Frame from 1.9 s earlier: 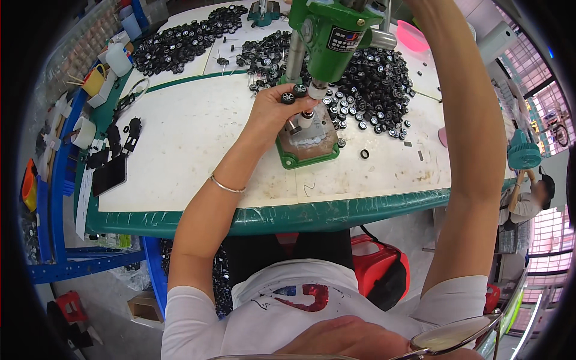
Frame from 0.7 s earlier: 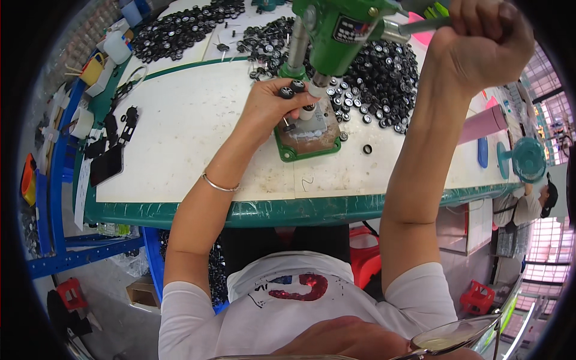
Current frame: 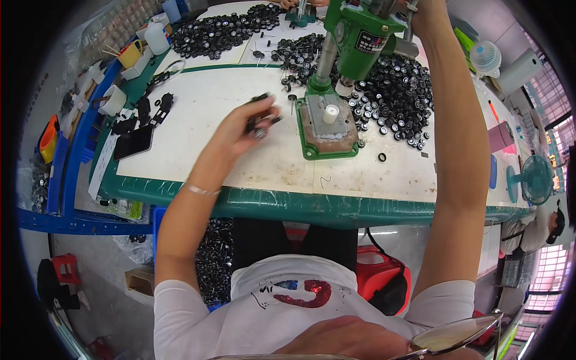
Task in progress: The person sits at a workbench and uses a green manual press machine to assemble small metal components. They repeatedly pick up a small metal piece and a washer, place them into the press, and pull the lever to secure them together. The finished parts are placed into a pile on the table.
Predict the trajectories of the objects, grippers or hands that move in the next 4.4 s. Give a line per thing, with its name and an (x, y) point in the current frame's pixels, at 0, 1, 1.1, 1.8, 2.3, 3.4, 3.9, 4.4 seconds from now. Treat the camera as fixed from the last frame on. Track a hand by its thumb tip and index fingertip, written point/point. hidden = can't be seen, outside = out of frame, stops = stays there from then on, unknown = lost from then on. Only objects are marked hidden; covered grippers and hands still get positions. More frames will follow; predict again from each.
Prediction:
metal press lever: (410, 11) (405, 24) stops
black rubber ring: (382, 157) (379, 156) (378, 157) (377, 159) (381, 163) (333, 108) (328, 110) (376, 120)
cluster of black wheels with pins: (295, 65) (295, 65) (295, 65) (294, 67) (277, 101) (260, 98) stops
black wheel with axle pin: hidden hidden hidden hidden hidden hidden (313, 97) (300, 100)
left hand: (263, 103)/(263, 108) (242, 79)/(227, 69) (255, 69)/(235, 56) (292, 62)/(287, 57) (269, 88)/(268, 87) (281, 111)/(286, 105) (308, 104)/(308, 98) (298, 107)/(299, 102)
right hand: outside (370, 165)/(374, 153) (369, 166)/(373, 154) (372, 167)/(373, 157) (372, 162)/(373, 155) (333, 118)/(331, 104) (331, 120)/(332, 104) (379, 127)/(382, 124)

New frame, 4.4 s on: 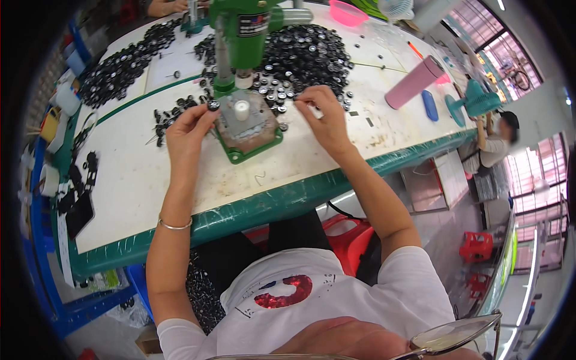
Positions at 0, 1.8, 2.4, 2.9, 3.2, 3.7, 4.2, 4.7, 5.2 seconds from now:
black rubber ring: (295, 98) (363, 99) stops
black wheel with axle pin: (213, 105) (209, 125) (222, 115) (223, 116) (226, 94) (231, 98) (250, 88) hidden hidden
small black wheel: hidden hidden hidden (330, 120) (278, 109) (241, 106) stops
left hand: (213, 113)/(213, 107) (209, 133)/(210, 126) (222, 124)/(224, 118) (222, 126)/(225, 120) (225, 103)/(226, 98) (229, 108)/(230, 101) (248, 94)/(249, 88) (246, 97)/(248, 89) (246, 99)/(246, 90)
right hand: (301, 104)/(303, 99) (333, 85)/(342, 79) (329, 94)/(327, 85) (333, 126)/(336, 122) (286, 104)/(284, 110) (246, 101)/(258, 111) (312, 19)/(314, 36) outside outside

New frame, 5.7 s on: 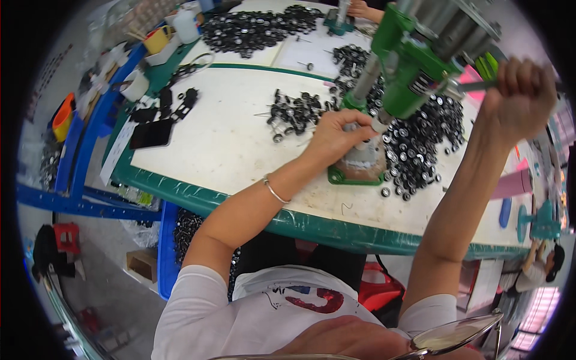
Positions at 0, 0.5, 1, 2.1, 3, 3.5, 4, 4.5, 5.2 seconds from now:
metal press lever: (481, 85) (488, 41) (464, 62) (464, 62) (464, 62) (473, 40) (477, 68) (491, 95) (479, 35)
black wheel with axle pin: hidden hidden hidden (344, 112) (358, 113) (374, 121) hidden hidden hidden
left hand: (371, 134)/(372, 130) (377, 134)/(378, 123) (326, 128)/(326, 117) (344, 122)/(342, 117) (355, 124)/(354, 119) (375, 128)/(375, 123) (374, 131)/(376, 126) (375, 132)/(377, 115) (325, 108)/(325, 104)

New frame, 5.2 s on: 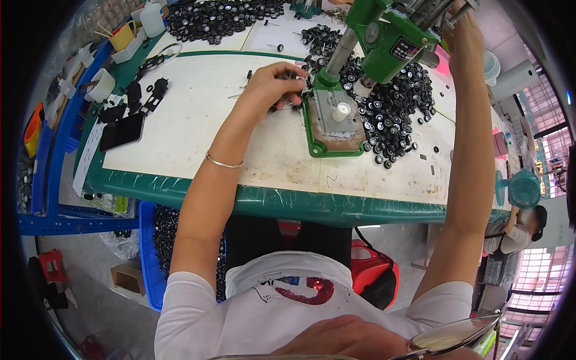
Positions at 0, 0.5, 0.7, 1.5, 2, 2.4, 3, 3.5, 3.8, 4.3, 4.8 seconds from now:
metal press lever: (457, 15) (452, 19) (450, 21) (443, 27) (443, 27) (443, 27) (443, 27) (444, 41) (447, 42) (455, 53) (436, 37)
black wheel with axle pin: hidden hidden hidden (306, 96) (318, 129) (314, 99) hidden hidden hidden hidden hidden
small black wheel: hidden (368, 146) (369, 144) (346, 106) (350, 110) (350, 110) (350, 110) (350, 110) (350, 110) (350, 110) hidden
left hand: (305, 84)/(304, 80) (294, 110)/(284, 105) (293, 110)/(284, 104) (301, 109)/(301, 105) (302, 131)/(301, 129) (311, 107)/(309, 102) (356, 100)/(355, 95) (355, 102)/(353, 99) (353, 102)/(353, 96) (354, 104)/(355, 87) (294, 85)/(294, 84)
right hand: (452, 5)/(445, 3) (378, 156)/(379, 149) (370, 150)/(372, 146) (350, 114)/(351, 103) (326, 117)/(325, 111) (326, 131)/(325, 108) (463, 24)/(443, 17) outside (496, 4)/(491, 17) (508, 18)/(500, 28) outside

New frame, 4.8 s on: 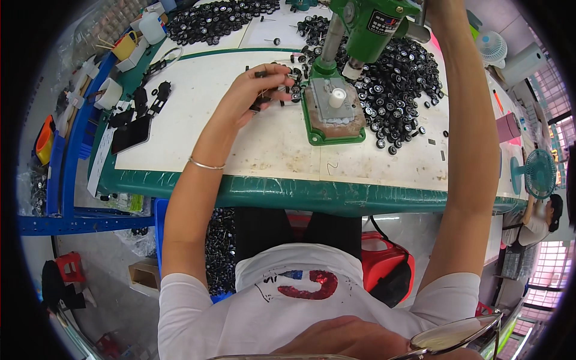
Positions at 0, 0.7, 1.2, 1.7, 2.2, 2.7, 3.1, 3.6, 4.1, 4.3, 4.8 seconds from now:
metal press lever: (423, 11) (425, 7) (426, 5) (426, 5) (426, 5) (423, 8) (428, 19) (443, 23) (426, 21) (423, 18) hidden
bunch of black wheels on axles: (262, 94) (279, 103) (287, 95) (292, 97) (334, 82) (326, 76) (329, 78) (327, 80) (327, 73) (288, 80) (289, 99)
small black wheel: hidden (379, 139) (341, 91) (341, 92) (340, 93) (340, 94) (340, 94) (340, 94) (340, 87) hidden hidden
left hand: (287, 76)/(287, 75) (301, 108)/(290, 107) (302, 89)/(307, 84) (311, 97)/(317, 86) (346, 94)/(345, 77) (349, 86)/(347, 59) (350, 86)/(348, 62) (346, 88)/(346, 64) (336, 73)/(335, 70) (310, 70)/(304, 74) (299, 109)/(293, 105)
right hand: outside (382, 143)/(382, 138) (352, 95)/(345, 87) (343, 86)/(343, 86) (399, 69)/(387, 66) outside unknown

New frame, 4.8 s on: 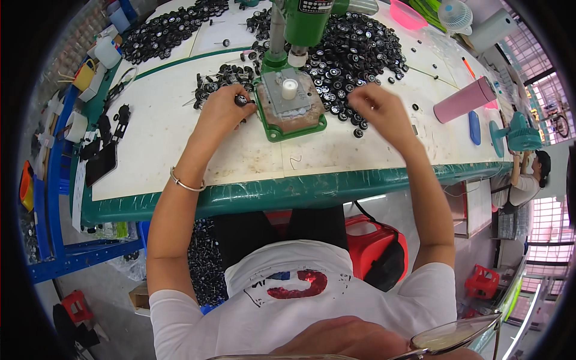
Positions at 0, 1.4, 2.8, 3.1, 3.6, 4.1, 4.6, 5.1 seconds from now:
bunch of black wheels on axles: (241, 100) (242, 89) (273, 71) (269, 72) (272, 74) (244, 89) (144, 233) hidden
small black wheel: hidden (288, 84) (290, 87) (290, 87) (290, 87) (266, 84) hidden hidden
left hand: (253, 108)/(246, 106) (259, 80)/(265, 65) (301, 77)/(296, 57) (298, 77)/(294, 58) (297, 79)/(295, 61) (265, 70)/(265, 71) (155, 243)/(153, 225) (195, 148)/(191, 136)
right hand: (354, 99)/(356, 96) (295, 93)/(290, 80) unknown

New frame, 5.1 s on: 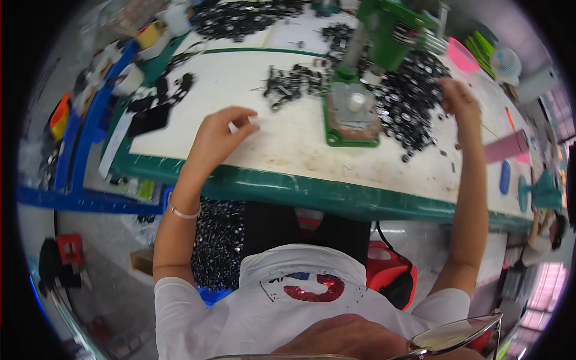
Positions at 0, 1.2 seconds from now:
left hand: (253, 133)/(250, 122) (321, 93)/(322, 88)
right hand: (445, 85)/(438, 81) (349, 105)/(352, 92)

